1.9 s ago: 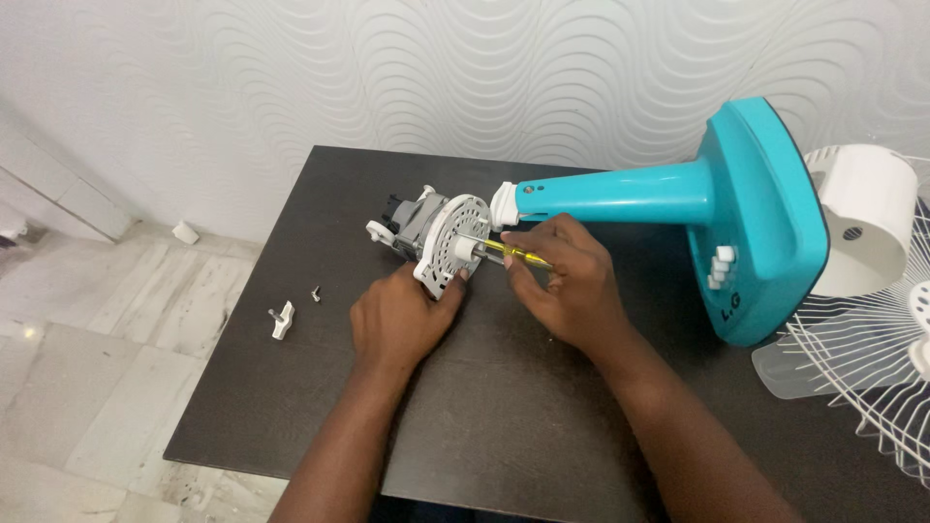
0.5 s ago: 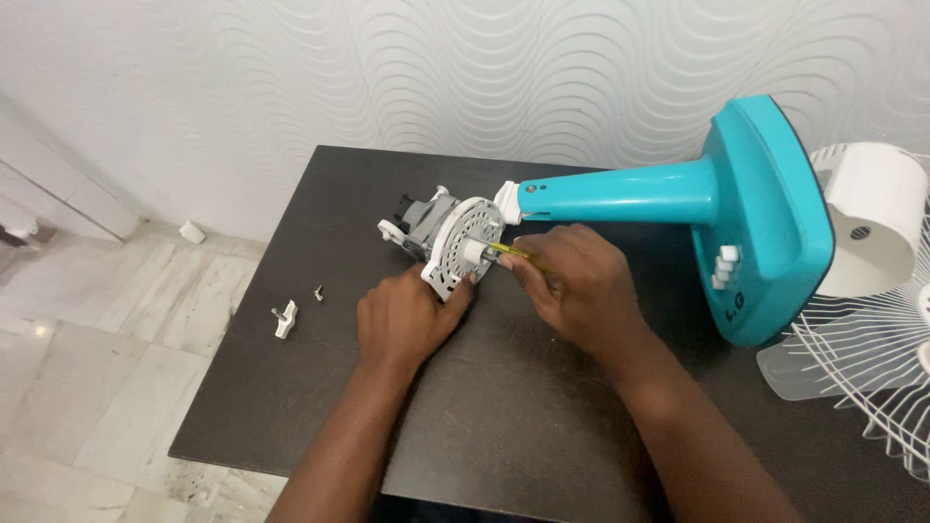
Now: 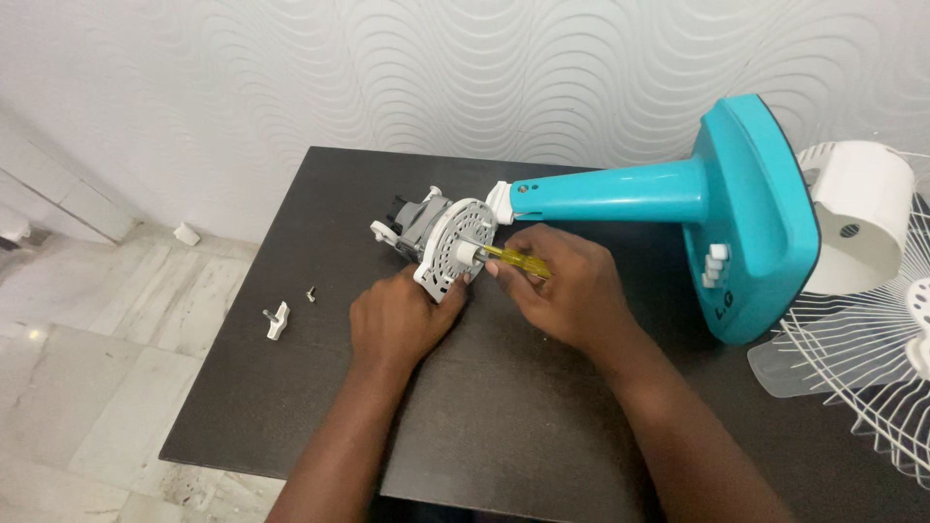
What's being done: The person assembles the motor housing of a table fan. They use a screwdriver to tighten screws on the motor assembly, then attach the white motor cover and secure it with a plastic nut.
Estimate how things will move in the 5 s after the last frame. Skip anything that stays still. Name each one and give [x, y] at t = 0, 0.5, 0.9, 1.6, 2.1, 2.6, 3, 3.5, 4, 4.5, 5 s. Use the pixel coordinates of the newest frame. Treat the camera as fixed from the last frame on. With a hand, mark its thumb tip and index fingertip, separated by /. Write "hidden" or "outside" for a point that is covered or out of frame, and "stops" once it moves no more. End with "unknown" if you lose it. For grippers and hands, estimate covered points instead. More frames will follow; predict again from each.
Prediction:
yellow-handled screwdriver: [511, 257] [511, 262] [505, 256] [502, 265] [503, 266] [502, 266] [505, 267] [503, 267] [504, 266] [537, 251] [537, 261]
small metal screw: [311, 292] [311, 292] [311, 292] [311, 292] hidden hidden hidden hidden hidden hidden [500, 295]
left hand: [463, 280]/[428, 293] [462, 278]/[430, 285] [460, 276]/[423, 281] [433, 300]/[404, 267] [335, 298]/[320, 277] [336, 295]/[334, 288] [351, 321]/[349, 316] [351, 320]/[331, 316] [451, 341]/[440, 341] [506, 304]/[490, 292] [490, 306]/[480, 299]
right hand: [494, 266]/[513, 252] [491, 259]/[514, 267] [486, 267]/[503, 263] [482, 273]/[499, 274] [482, 274]/[499, 277] [481, 275]/[498, 274] [482, 273]/[500, 274] [482, 273]/[498, 276] [485, 272]/[499, 273] [521, 248]/[536, 252] [527, 263]/[543, 261]

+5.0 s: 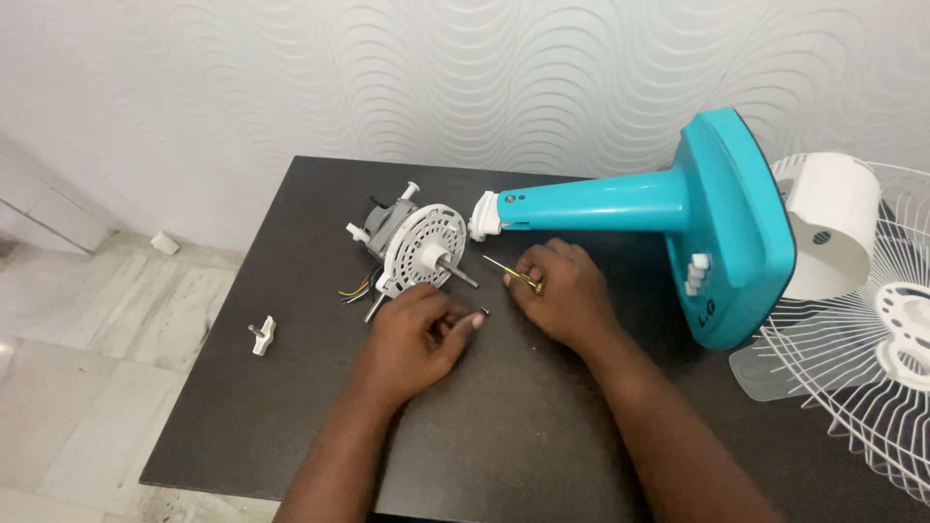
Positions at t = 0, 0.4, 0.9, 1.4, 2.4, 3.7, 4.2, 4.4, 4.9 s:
fan motor with white perforated plate: [414, 244] [414, 244] [415, 248] [414, 250] [442, 266] stops
yellow-handled screwdriver: [520, 276] [519, 277] [498, 268] [495, 267] [527, 286] hidden hidden hidden hidden
left hand: [474, 322]/[464, 314] [440, 291]/[426, 304] [407, 273]/[370, 292] [419, 278]/[392, 312] [420, 274]/[415, 306] [427, 276]/[419, 308] stops
right hand: [510, 278]/[526, 276] [509, 280]/[524, 277] [492, 315]/[498, 300] [486, 319]/[482, 310] [484, 278]/[501, 262] [482, 279]/[480, 262] [495, 273]/[484, 257] [497, 264]/[492, 252] [482, 267]/[477, 258]

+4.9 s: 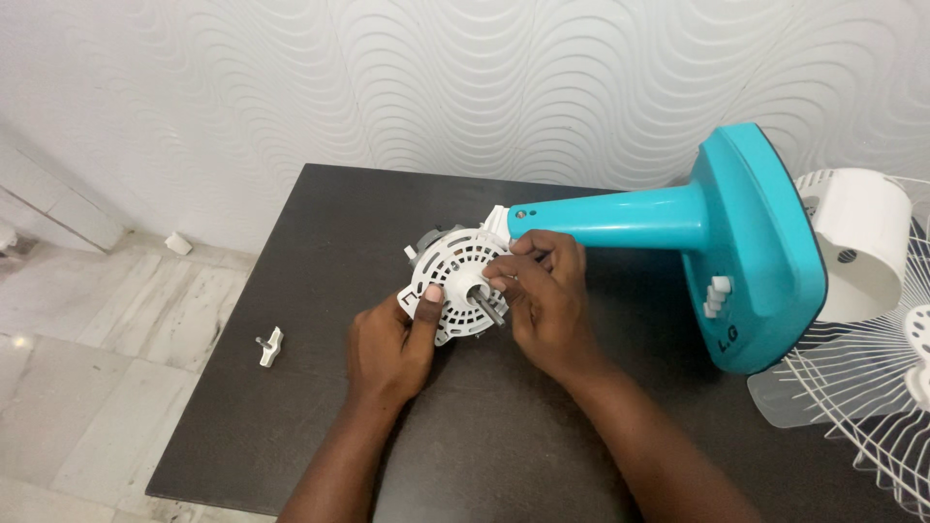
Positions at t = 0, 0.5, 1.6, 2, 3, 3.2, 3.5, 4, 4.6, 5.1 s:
fan motor with white perforated plate: [456, 278] [456, 277] [429, 258] stops
yellow-handled screwdriver: hidden [530, 295] [528, 290] [526, 293] [506, 273] [507, 270] [504, 270] [506, 272] [510, 267] [509, 266]
left hand: [436, 288]/[432, 318] [435, 286]/[434, 317] [414, 270]/[405, 304] [419, 275]/[400, 317] [423, 277]/[401, 315] [424, 279]/[401, 315] [423, 278]/[404, 314] [425, 277]/[404, 314] [439, 283]/[405, 317] [444, 287]/[408, 316]
right hand: [492, 280]/[488, 271] [495, 278]/[495, 265] [508, 288]/[515, 271] [531, 317]/[531, 289] [511, 289]/[505, 259] [509, 278]/[510, 258] [504, 286]/[512, 266] [500, 289]/[516, 264] [508, 275]/[522, 262] [506, 274]/[524, 262]

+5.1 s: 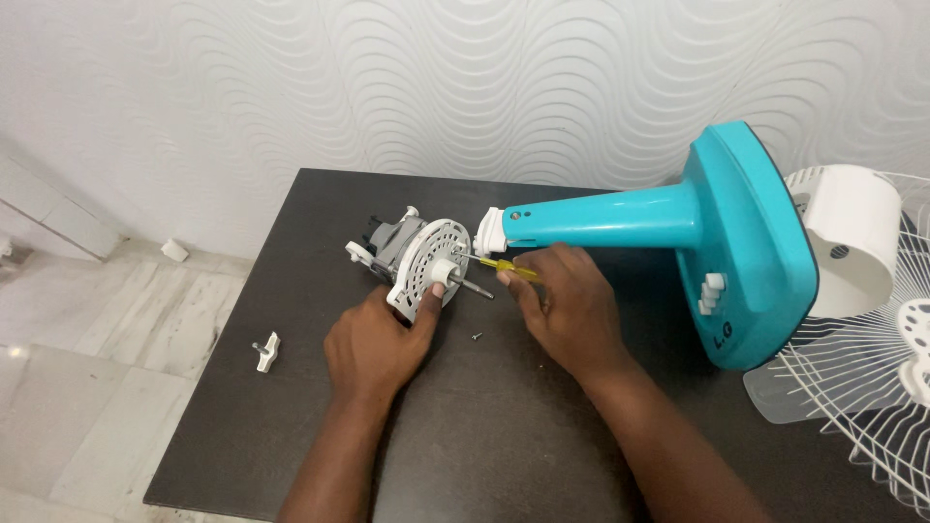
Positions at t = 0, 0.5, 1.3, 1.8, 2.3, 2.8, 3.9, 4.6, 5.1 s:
yellow-handled screwdriver: [504, 267] [504, 265] [504, 272] [504, 272] [503, 271] [506, 271] [504, 277] [500, 273] [507, 295]
right hand: [501, 275]/[519, 263] [502, 270]/[518, 262] [506, 281]/[514, 264] [500, 278]/[513, 266] [501, 280]/[509, 264] [504, 278]/[513, 261] [491, 278]/[506, 280] [510, 266]/[508, 295] [504, 309]/[517, 295]

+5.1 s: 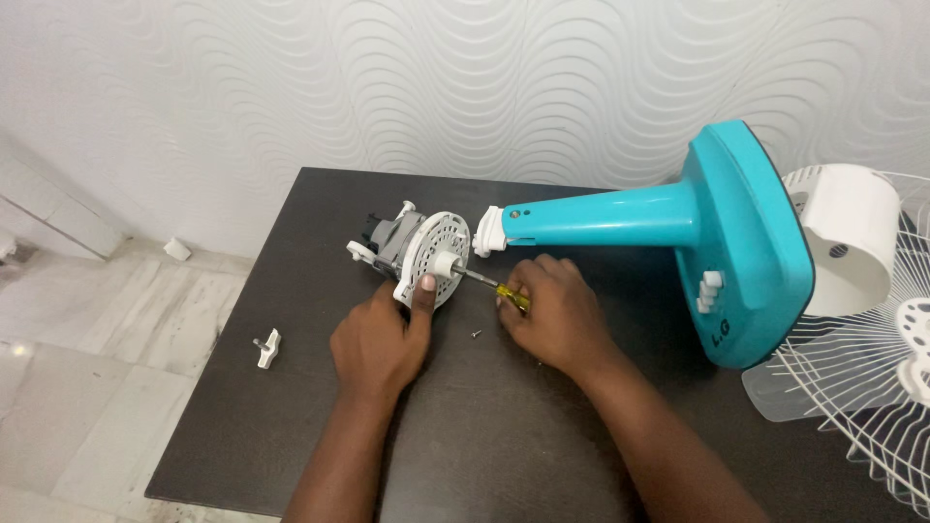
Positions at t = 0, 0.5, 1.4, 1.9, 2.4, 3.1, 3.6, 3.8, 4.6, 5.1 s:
fan motor with white perforated plate: [418, 254] [422, 258] [423, 259] [428, 260] [428, 260] [430, 259] [429, 256] [430, 257] [432, 257] [437, 260]
yellow-handled screwdriver: [506, 292] [506, 294] [485, 286] [506, 295] [528, 304] stops
left hand: [430, 278]/[407, 309] [403, 275]/[407, 318] [384, 271]/[403, 323] [410, 274]/[408, 317] [459, 305]/[414, 311] [452, 308]/[411, 313] [453, 306]/[413, 311] [448, 303]/[415, 314] [437, 305]/[417, 306] [443, 312]/[423, 322]
right hand: [504, 307]/[516, 293] [506, 306]/[513, 290] [466, 342]/[467, 329] [475, 338]/[469, 325] [479, 347]/[460, 332] [468, 338]/[474, 330] [465, 343]/[455, 332] [473, 349]/[457, 337] [464, 340]/[461, 322] [467, 311]/[476, 300]

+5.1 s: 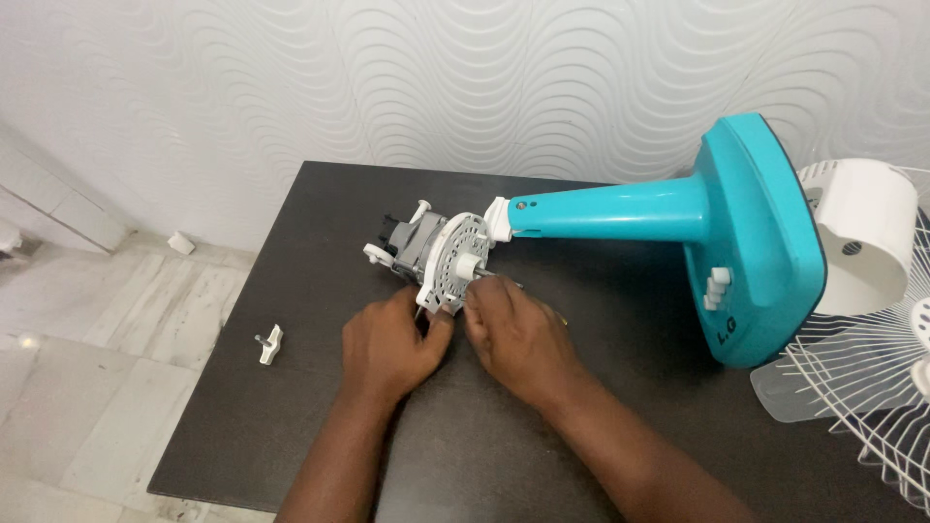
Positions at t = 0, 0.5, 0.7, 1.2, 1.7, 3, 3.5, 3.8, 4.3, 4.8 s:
fan motor with white perforated plate: [439, 256] [441, 260] [442, 261] [443, 264] [445, 264] [436, 249] [420, 242] [410, 232] stops
yellow-handled screwdriver: [555, 315] hidden hidden hidden hidden hidden hidden [511, 293] [470, 299] [466, 293]
left hand: [445, 309]/[425, 318] [451, 317]/[431, 320] [451, 321]/[431, 326] [461, 327]/[435, 333] [466, 327]/[439, 332] [445, 303]/[418, 303] [426, 292]/[396, 292] [414, 283]/[377, 271] [427, 282]/[383, 278] [424, 283]/[388, 292]
right hand: [470, 308]/[478, 297] [465, 301]/[486, 301] [469, 298]/[494, 304] [475, 297]/[495, 298] [475, 293]/[497, 303] [471, 314]/[475, 305] [488, 313]/[494, 299] [503, 316]/[519, 273] [469, 314]/[471, 289] [463, 305]/[468, 285]

